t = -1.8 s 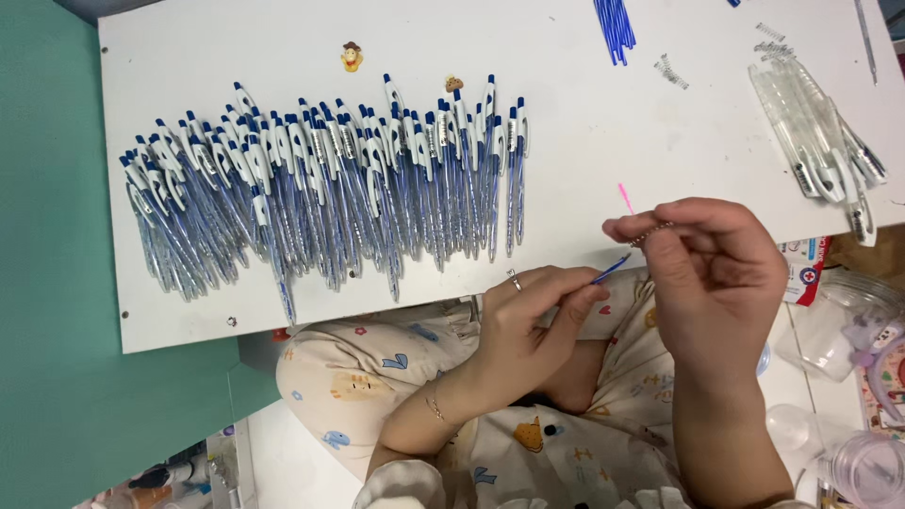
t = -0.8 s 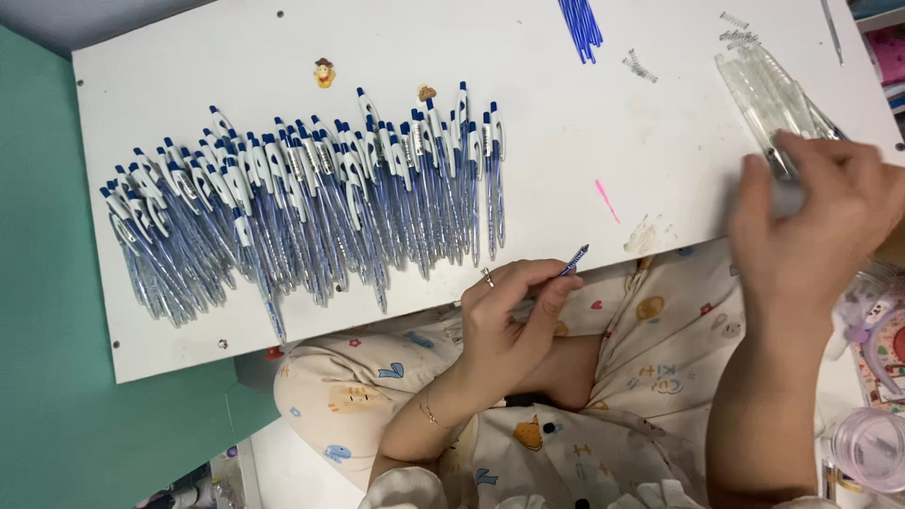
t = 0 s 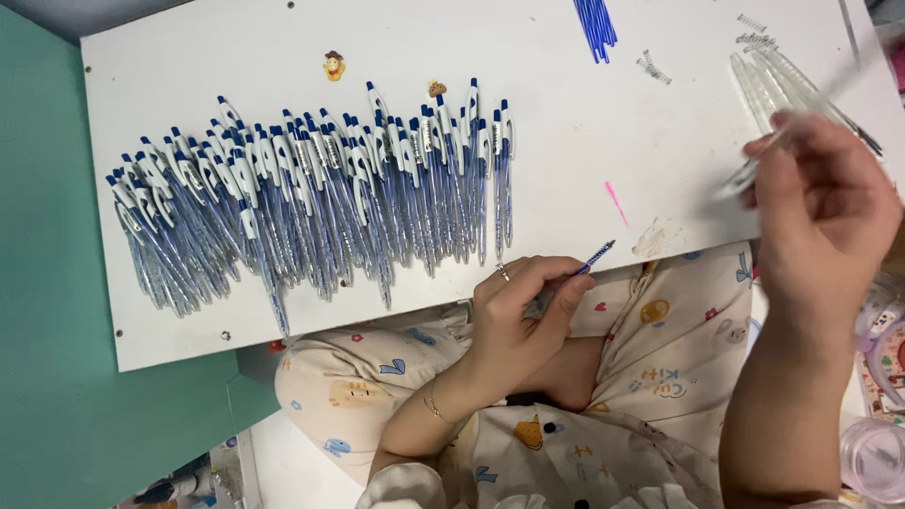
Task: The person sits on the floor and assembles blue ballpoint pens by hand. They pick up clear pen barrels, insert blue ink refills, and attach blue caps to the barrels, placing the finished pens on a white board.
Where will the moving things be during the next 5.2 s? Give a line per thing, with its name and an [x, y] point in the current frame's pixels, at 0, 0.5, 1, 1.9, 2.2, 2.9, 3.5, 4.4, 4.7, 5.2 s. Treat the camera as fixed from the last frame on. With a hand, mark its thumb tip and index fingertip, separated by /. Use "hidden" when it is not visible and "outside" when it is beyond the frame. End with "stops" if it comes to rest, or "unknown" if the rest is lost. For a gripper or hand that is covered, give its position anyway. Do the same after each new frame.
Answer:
clear pen barrel with white clip: [795, 130] [764, 193] [592, 262] [485, 304] [517, 264] [558, 279] [552, 278] [565, 287] stops
blue ink refill: [580, 270] [580, 282] [567, 385] hidden hidden hidden hidden hidden hidden hidden
blue pen cap plunger: hidden hidden hidden hidden hidden [617, 228] [612, 232] [575, 295] stops
left hand: [580, 280]/[582, 271] [584, 283]/[589, 277] [527, 334]/[592, 266] [499, 311]/[528, 294] [520, 278]/[531, 230] [547, 287]/[566, 256] [542, 286]/[564, 254] [539, 287]/[566, 272] stops
right hand: [774, 146]/[778, 127] [712, 227]/[716, 194] [595, 268]/[574, 208] outside [711, 2]/[712, 10] [629, 235]/[638, 180] [611, 244]/[645, 189] [593, 295]/[604, 283] [589, 288]/[601, 272] [587, 294]/[610, 283]

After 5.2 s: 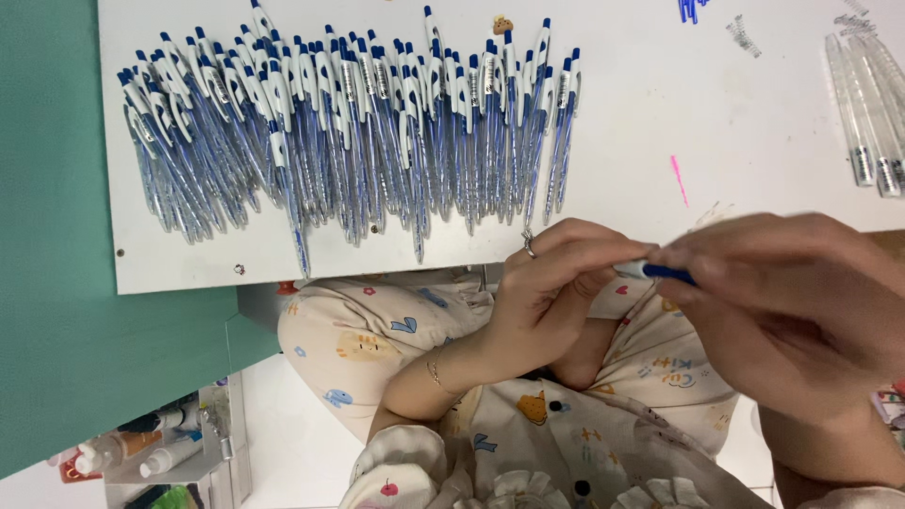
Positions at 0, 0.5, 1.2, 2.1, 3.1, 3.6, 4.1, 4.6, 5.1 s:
clear pen barrel with white clip: [626, 269] [631, 289] [638, 284] [635, 276] [576, 124] stops
blue pen cap plunger: [670, 274] [671, 311] [696, 274] [669, 241] [557, 42] stops
blue ink refill: hidden hidden hidden hidden hidden outside [748, 26] [624, 235] [662, 254]
left hand: [596, 265]/[640, 252] [588, 271]/[636, 275] [599, 284]/[644, 263] [613, 285]/[631, 258] [588, 257]/[562, 223] [606, 249]/[583, 213] [617, 252]/[597, 215] [632, 247]/[638, 238] [573, 225]/[574, 216]
right hand: [664, 279]/[699, 270] [688, 348]/[700, 331] [694, 288]/[726, 259] [662, 256]/[662, 219] outside outside [757, 49]/[756, 44] [640, 260]/[642, 243] [680, 273]/[681, 269]

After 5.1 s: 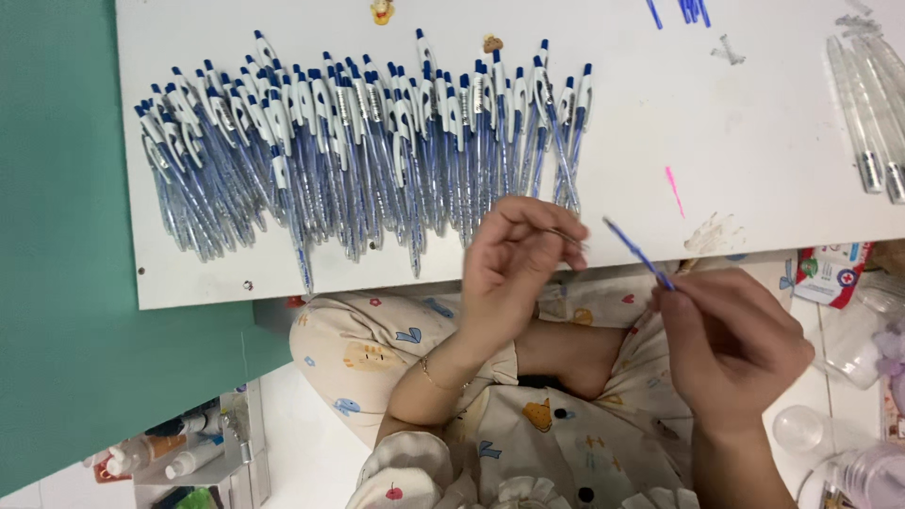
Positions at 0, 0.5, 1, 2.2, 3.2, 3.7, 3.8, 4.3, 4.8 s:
blue ink refill: [651, 266] [608, 279] [619, 265] [656, 280] [622, 300] hidden hidden hidden hidden
small metal spring: [568, 238] [555, 243] [616, 238] [676, 266] hidden hidden hidden hidden hidden
clear pen barrel with white clip: hidden hidden hidden [865, 224] [621, 307] [590, 332] [596, 293] [585, 256] [619, 273]
blue pen cap plunger: hidden hidden hidden hidden hidden hidden hidden outside [589, 230]
left hand: [554, 240]/[555, 231] [550, 247]/[547, 239] [625, 273]/[635, 279] [654, 293]/[661, 284] [624, 337]/[673, 342] [596, 319]/[619, 308] [594, 297]/[621, 275] [610, 280]/[612, 252] [636, 308]/[620, 256]
right hand: [669, 284]/[669, 280] [647, 299]/[645, 293] [779, 225]/[787, 211] [765, 241]/[765, 232] [626, 335]/[604, 345] outside outside outside [574, 235]/[573, 190]

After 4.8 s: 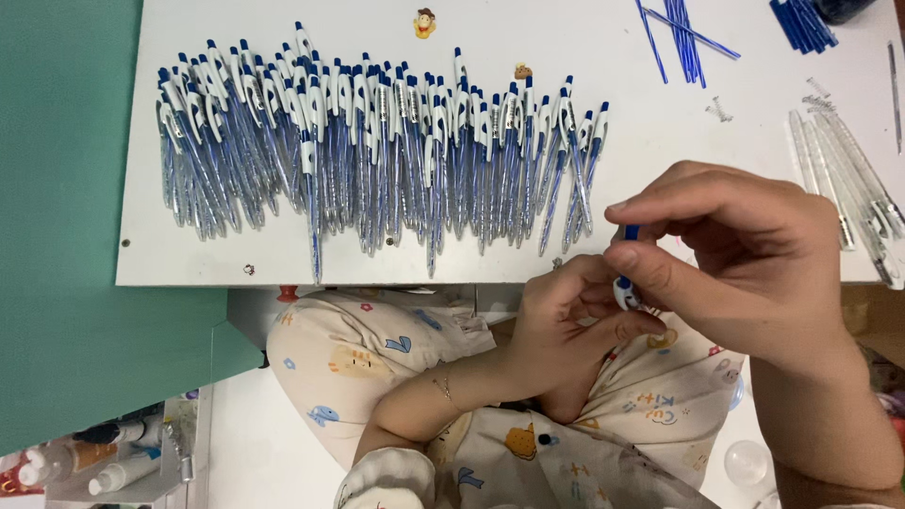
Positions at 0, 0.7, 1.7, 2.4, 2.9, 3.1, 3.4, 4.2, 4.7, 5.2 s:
clear pen barrel with white clip: [628, 297] [627, 301] [618, 312] [586, 286] [578, 183] [571, 175] stops
blue pen cap plunger: [629, 247] [618, 245] [609, 262] [558, 211] hidden hidden hidden [549, 105] stops
blue ink refill: hidden hidden hidden hidden hidden hidden hidden [775, 45] [757, 111] [673, 240]
left hand: [647, 327]/[635, 280] [643, 324]/[633, 266] [625, 335]/[626, 280] [580, 279]/[582, 243] [529, 228]/[470, 201] [521, 220]/[468, 197] [508, 211]/[464, 193] [528, 216]/[501, 201] [563, 241]/[546, 218] [631, 262]/[633, 250]
right hand: [614, 252]/[619, 211] [602, 256]/[620, 228] [603, 273]/[611, 262] [610, 314]/[577, 223] [564, 203]/[582, 189] [539, 221]/[571, 157] [593, 159]/[602, 92] [776, 96]/[767, 75] [723, 141]/[721, 140] [643, 257]/[636, 261]

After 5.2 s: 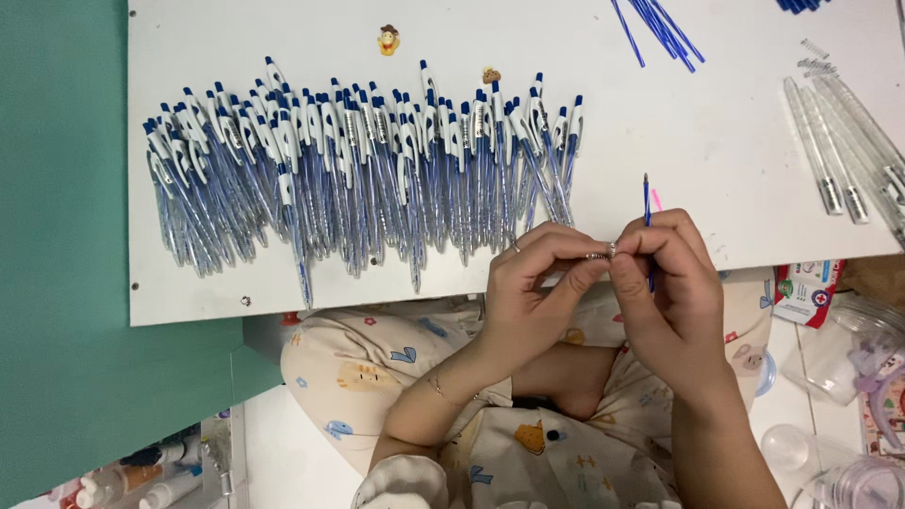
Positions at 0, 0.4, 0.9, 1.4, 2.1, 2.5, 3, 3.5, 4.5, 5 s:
blue ink refill: [649, 233] [702, 159] [607, 258] [615, 267] [615, 282] [628, 265] [622, 267] [628, 281] [647, 287] hidden
small metal spring: [595, 256] [574, 232] [562, 229] [570, 239] [594, 248] [644, 249] [650, 247] [662, 263] hidden hidden
small metal spring: [612, 250] [653, 183] [660, 183] stops
clear pen barrel with white clip: hidden hidden [813, 143] [813, 143] [813, 143] [813, 143] [807, 144] [846, 218] [653, 311] [552, 301]
left hand: [604, 260]/[605, 248] [573, 240]/[577, 216] [567, 237]/[568, 214] [576, 246]/[577, 225] [606, 268]/[616, 270] [610, 276]/[624, 267] [612, 281]/[626, 263] [620, 293]/[632, 272] [626, 347]/[654, 302] [539, 297]/[557, 281]
right hand: [620, 253]/[613, 257] [669, 190]/[679, 184] [620, 273]/[615, 259] [622, 276]/[617, 262] [653, 291]/[667, 261] [792, 187]/[804, 176] [797, 174]/[826, 159] [807, 229]/[789, 209] [648, 304]/[614, 293] unknown

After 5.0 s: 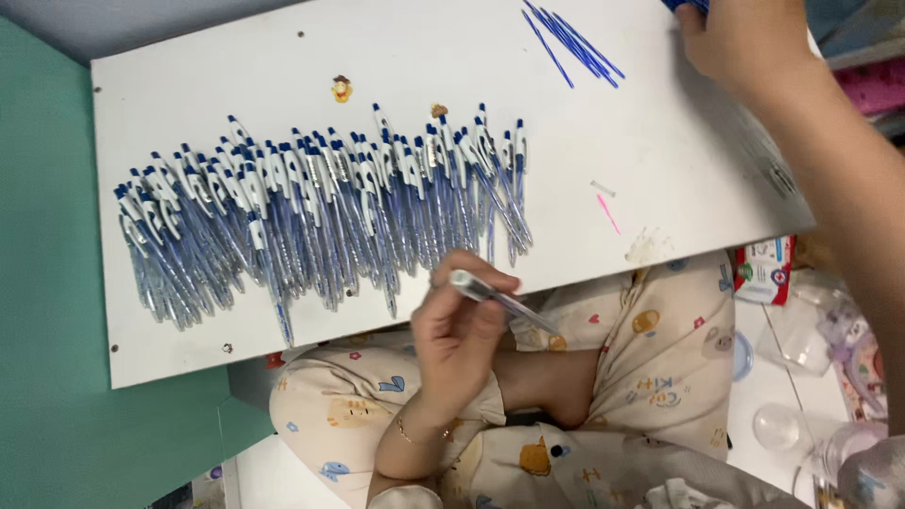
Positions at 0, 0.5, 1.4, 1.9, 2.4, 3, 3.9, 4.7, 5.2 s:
clear pen barrel with white clip: [502, 300] [516, 271] [534, 288] [528, 291] [525, 293] [511, 299] [532, 301] [514, 316] [458, 216]
blue pen cap plunger: hidden hidden [517, 247] [523, 250] [521, 240] [538, 232] [521, 256] [541, 276] [436, 165]
left hand: [496, 301]/[513, 284] [542, 279]/[546, 249] [571, 297]/[551, 284] [571, 304]/[555, 287] [569, 308]/[556, 268] [558, 310]/[541, 287] [575, 315]/[561, 271] [577, 345]/[572, 305] [459, 253]/[403, 219]

